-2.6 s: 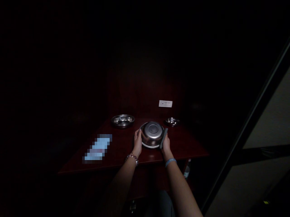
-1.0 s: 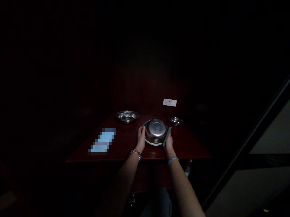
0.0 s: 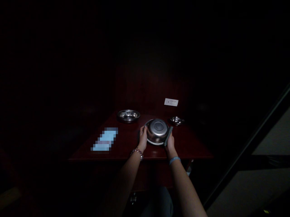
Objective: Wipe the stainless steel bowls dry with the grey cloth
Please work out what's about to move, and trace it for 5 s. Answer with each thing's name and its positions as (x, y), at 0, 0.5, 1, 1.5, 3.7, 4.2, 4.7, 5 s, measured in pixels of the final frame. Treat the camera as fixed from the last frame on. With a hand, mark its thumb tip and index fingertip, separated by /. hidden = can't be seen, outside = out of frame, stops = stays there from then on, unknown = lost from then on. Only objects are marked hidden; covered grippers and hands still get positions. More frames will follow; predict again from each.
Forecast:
right hand: (170, 129)/(165, 130) (170, 129)/(165, 130) (171, 130)/(165, 129) (170, 130)/(165, 129) (172, 131)/(167, 130) (175, 134)/(169, 131) (172, 131)/(167, 129) (171, 130)/(166, 129)

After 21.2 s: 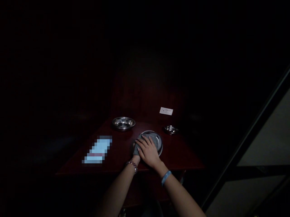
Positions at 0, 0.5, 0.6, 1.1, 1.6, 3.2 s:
deep stainless steel bowl: hidden (146, 140) (146, 135) (154, 146) (153, 148) (154, 152)
grey cloth: (146, 144) (157, 159) (156, 158) hidden hidden hidden
small stainless steel bowl: (171, 130) (171, 130) (171, 130) (171, 130) (170, 131) (155, 146)
right hand: (137, 150)/(135, 142) (152, 162)/(154, 152) (150, 159)/(152, 151) (172, 139)/(171, 133) (172, 134)/(170, 133) (157, 162)/(153, 160)

